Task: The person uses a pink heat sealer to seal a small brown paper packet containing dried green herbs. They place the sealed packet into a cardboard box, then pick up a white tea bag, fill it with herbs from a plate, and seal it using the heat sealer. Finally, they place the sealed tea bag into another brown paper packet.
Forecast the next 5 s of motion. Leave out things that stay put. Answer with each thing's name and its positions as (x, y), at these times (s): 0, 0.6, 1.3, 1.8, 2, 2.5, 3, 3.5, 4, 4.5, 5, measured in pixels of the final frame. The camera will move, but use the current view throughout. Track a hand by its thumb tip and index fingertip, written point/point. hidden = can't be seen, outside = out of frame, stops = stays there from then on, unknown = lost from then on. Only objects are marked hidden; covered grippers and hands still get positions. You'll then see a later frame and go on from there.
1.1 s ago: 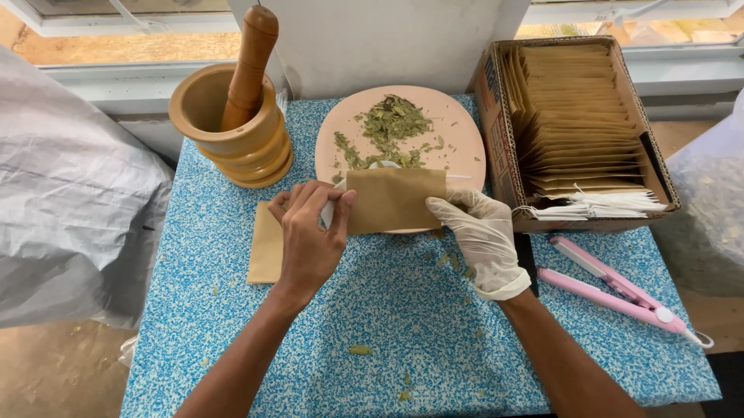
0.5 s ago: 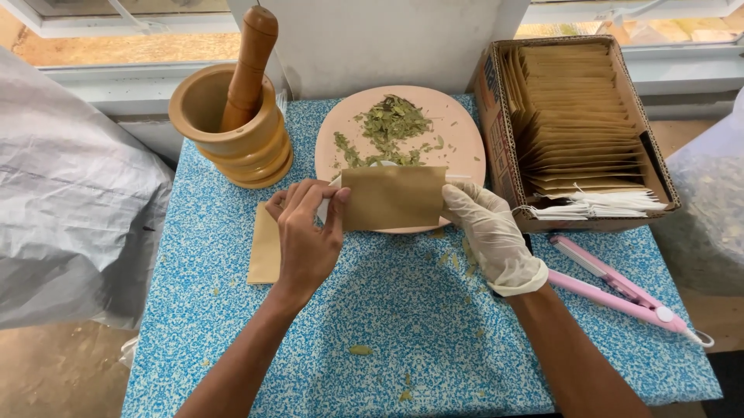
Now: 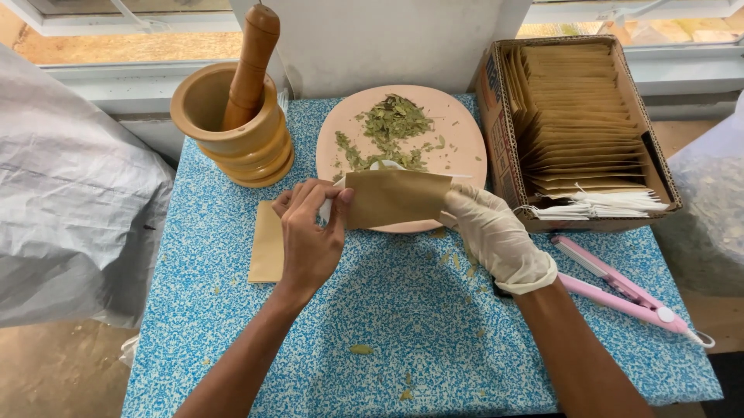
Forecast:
brown paper packet: (398, 199) (402, 205) (403, 215) (402, 217) (403, 219) (413, 195) (416, 194) (415, 197) (419, 204) (420, 203) (402, 226)
white tea bag: (330, 202) (334, 208) (345, 194) (348, 200) (348, 201) (340, 216) (349, 222) (350, 221) (348, 223) (349, 223) (347, 194)
left hand: (349, 186)/(352, 198) (354, 190)/(356, 202) (350, 187)/(355, 198) (359, 192)/(364, 208) (356, 189)/(364, 207) (369, 203)/(362, 210) (373, 205)/(365, 210) (375, 207)/(367, 213) (378, 210)/(369, 216) (378, 212)/(368, 217) (356, 194)/(357, 201)
right hand: (443, 195)/(439, 194) (446, 188)/(449, 194) (466, 169)/(441, 186) (438, 210)/(440, 211) (435, 211)/(435, 212) (447, 191)/(444, 190) (447, 188)/(447, 191) (452, 195)/(441, 195) (454, 193)/(436, 188) (486, 175)/(432, 177) (465, 201)/(419, 201)

